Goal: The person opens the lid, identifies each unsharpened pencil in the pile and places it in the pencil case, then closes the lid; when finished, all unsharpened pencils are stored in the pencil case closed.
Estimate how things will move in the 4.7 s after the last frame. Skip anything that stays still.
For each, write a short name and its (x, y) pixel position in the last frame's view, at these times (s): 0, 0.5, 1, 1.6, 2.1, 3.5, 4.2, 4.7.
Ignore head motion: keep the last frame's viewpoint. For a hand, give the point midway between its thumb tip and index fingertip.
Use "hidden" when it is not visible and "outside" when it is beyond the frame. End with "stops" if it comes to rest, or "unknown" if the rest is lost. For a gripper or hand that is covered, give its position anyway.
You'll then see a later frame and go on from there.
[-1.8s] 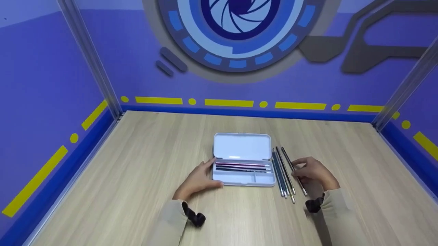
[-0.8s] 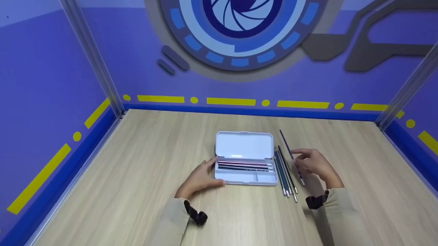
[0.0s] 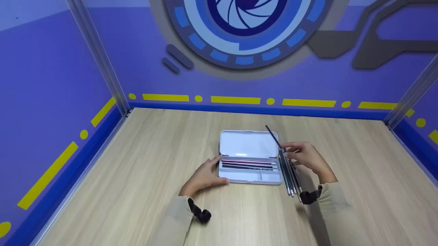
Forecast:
dark unsharpened pencil: (280, 146) (269, 145) (253, 151) (246, 160) (246, 161) hidden hidden hidden
right hand: (285, 153) (274, 152) (259, 156) (255, 163) (254, 163) (275, 157) (295, 162) (295, 167)

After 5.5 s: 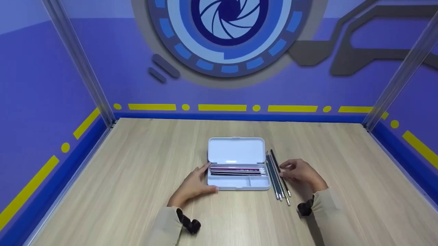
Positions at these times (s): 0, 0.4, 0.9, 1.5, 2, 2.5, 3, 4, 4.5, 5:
dark unsharpened pencil: (281, 173) (282, 173) (284, 172) (285, 172) (283, 167) (280, 158) (269, 150) (244, 157) (236, 166) (235, 170)
right hand: (282, 173) (282, 174) (284, 173) (285, 172) (284, 168) (282, 160) (272, 155) (247, 162) (243, 169) (241, 173)

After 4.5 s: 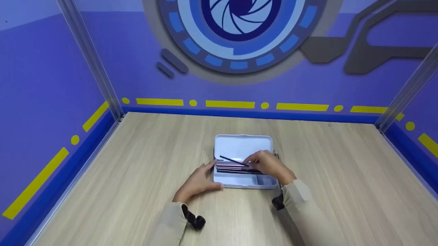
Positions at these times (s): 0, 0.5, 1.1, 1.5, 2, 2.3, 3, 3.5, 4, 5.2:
right hand: (250, 167) (248, 171) (248, 172) (250, 168) (264, 165) (272, 165) (283, 169) (286, 174) stops

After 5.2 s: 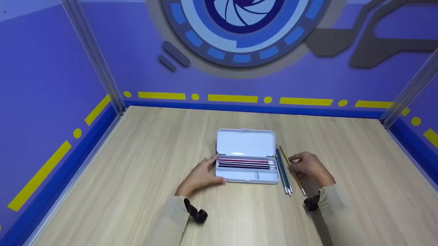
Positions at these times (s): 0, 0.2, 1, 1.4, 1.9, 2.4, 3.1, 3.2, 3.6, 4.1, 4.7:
yellow unsharpened pencil: (292, 169) (293, 170) (291, 162) (289, 158) (280, 151) (262, 148) (248, 154) (247, 155) (241, 159) (242, 163) (242, 164)
right hand: (290, 167) (290, 166) (290, 158) (289, 155) (278, 149) (262, 150) (250, 156) (249, 157) (246, 162) (245, 165) (247, 166)

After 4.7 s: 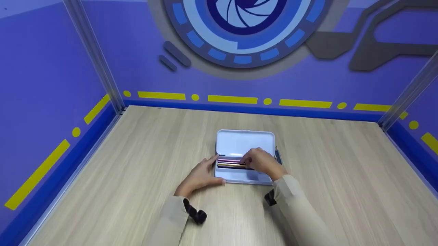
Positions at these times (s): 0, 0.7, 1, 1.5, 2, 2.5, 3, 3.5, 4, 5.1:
right hand: (246, 167) (255, 162) (267, 160) (282, 162) (284, 166) (283, 154) (267, 135) (253, 133) (251, 137) (255, 143)

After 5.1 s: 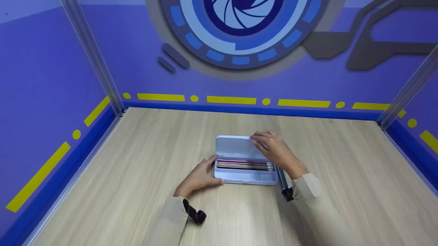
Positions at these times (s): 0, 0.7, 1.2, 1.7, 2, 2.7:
right hand: (253, 143) (255, 156) (255, 166) (254, 175) stops

